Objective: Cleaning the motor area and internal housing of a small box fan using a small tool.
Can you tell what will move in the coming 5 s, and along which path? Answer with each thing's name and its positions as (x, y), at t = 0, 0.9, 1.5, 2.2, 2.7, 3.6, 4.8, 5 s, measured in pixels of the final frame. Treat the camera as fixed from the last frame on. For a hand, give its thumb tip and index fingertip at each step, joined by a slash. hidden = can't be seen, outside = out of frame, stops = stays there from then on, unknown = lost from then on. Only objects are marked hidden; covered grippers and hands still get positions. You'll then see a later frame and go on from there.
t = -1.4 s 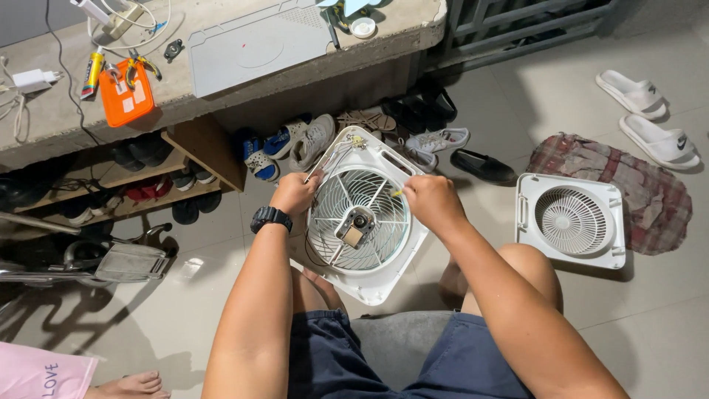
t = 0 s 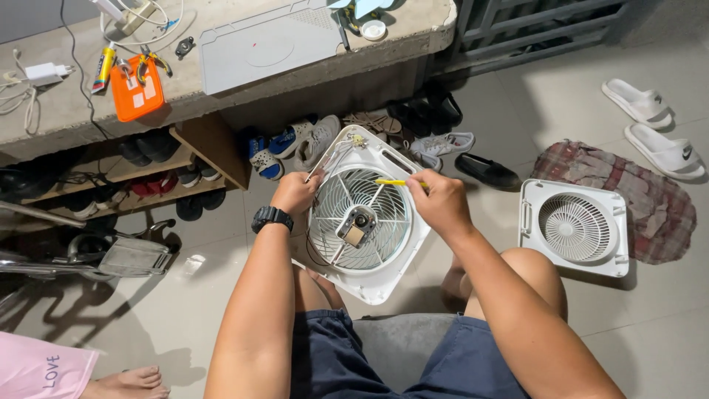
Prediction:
white box fan housing with motor: (360, 215) (357, 205) (366, 189) (360, 198) (359, 203) (360, 195) (351, 198) (349, 199)
yellow toothbrush: (399, 183) (393, 188) (384, 193) (413, 173) (390, 199) (394, 196) (408, 183) (403, 188)
left hand: (318, 180)/(315, 193) (322, 174)/(317, 186) (321, 164)/(313, 178) (318, 169)/(314, 183) (307, 175)/(307, 189) (310, 164)/(305, 184) (307, 168)/(301, 185) (305, 172)/(302, 186)
right hand: (409, 183)/(408, 182) (407, 194)/(405, 201) (402, 202)/(397, 209) (431, 181)/(431, 183) (401, 200)/(393, 197) (410, 192)/(406, 189) (417, 179)/(414, 179) (414, 181)/(412, 186)

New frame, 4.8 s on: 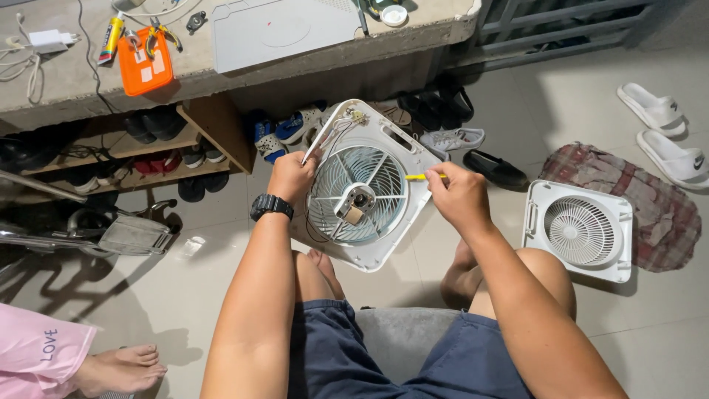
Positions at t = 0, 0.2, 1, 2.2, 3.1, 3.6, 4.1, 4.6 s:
white box fan housing with motor: (360, 188) (359, 189) (367, 181) (352, 171) (349, 153) (369, 142) (358, 142) (360, 141)
yellow toothbrush: (421, 176) (416, 181) (401, 189) (396, 177) (388, 180) (398, 180) (404, 182) (413, 177)
left hand: (317, 155)/(310, 173) (316, 159)/(311, 173) (312, 148)/(306, 171) (295, 150)/(295, 167) (284, 141)/(291, 161) (300, 132)/(307, 154) (292, 135)/(298, 154) (295, 138)/(298, 148)
right hand: (430, 173)/(427, 173) (427, 175)/(425, 180) (406, 190)/(402, 193) (407, 185)/(397, 183) (404, 192)/(403, 189) (403, 190)/(396, 195) (416, 194)/(408, 203) (428, 177)/(422, 174)

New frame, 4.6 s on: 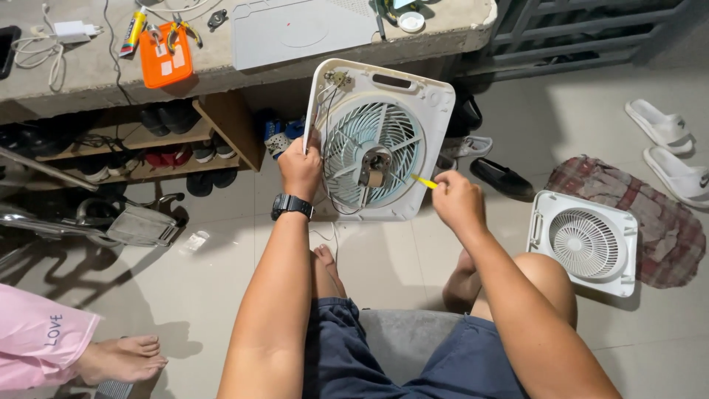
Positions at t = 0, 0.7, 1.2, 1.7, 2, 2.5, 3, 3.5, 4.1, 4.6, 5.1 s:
white box fan housing with motor: (377, 145) (367, 141) (373, 130) (370, 129) (374, 130) (370, 127) (375, 130) (372, 132) (359, 131) (364, 137) (389, 141)
yellow toothbrush: (427, 183) (404, 183) (399, 179) (403, 172) (384, 194) (392, 201) (390, 194) (384, 193) (414, 165) (450, 150) (480, 134)
left hand: (313, 139)/(315, 150) (302, 133)/(305, 151) (301, 133)/(304, 149) (297, 134)/(302, 152) (301, 133)/(305, 149) (297, 133)/(301, 146) (301, 132)/(305, 147) (299, 130)/(308, 150) (289, 133)/(303, 154) (296, 134)/(310, 154) (299, 128)/(315, 141)
right hand: (442, 184)/(436, 181) (420, 184)/(419, 184) (415, 184)/(415, 190) (416, 182)/(417, 189) (398, 204)/(395, 208) (409, 199)/(403, 198) (409, 195)/(402, 194) (398, 197)/(394, 193) (434, 183)/(420, 170) (439, 161)/(450, 150) (463, 136)/(467, 162)

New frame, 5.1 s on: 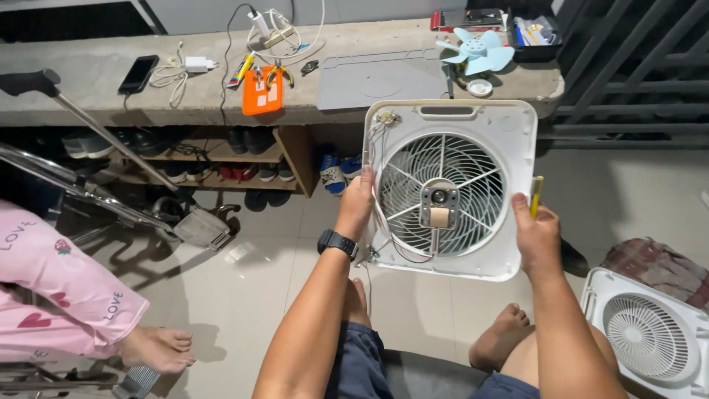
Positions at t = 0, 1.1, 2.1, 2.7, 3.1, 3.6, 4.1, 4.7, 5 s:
white box fan housing with motor: (445, 190) (457, 193) (464, 191) (463, 190) (460, 191) (454, 196) stops
yellow toothbrush: (535, 197) (545, 199) (556, 199) (554, 198) (551, 197) stops
left hand: (367, 166)/(376, 179) (392, 209)/(389, 186) (396, 217)/(382, 178) (391, 212)/(391, 171) (385, 201)/(392, 179) (382, 187)/(376, 210) (380, 185)/(387, 205) (383, 188)/(387, 196) (384, 186)/(390, 190)
right hand: (518, 196)/(518, 222) (528, 194)/(539, 227) (536, 195)/(541, 222) (534, 195)/(538, 220) (531, 194)/(533, 219) (526, 196)/(536, 225) (524, 195)/(546, 228) (528, 199)/(527, 213) (529, 199)/(528, 215)

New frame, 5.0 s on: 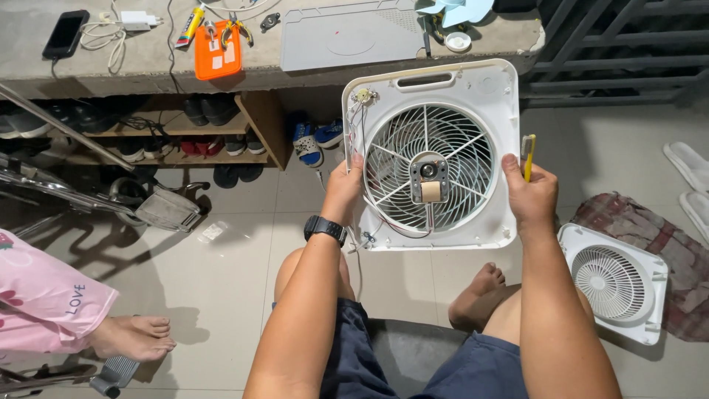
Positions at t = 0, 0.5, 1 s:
left hand: (360, 153)/(367, 158) (360, 150)/(368, 156) (358, 157)/(368, 176)

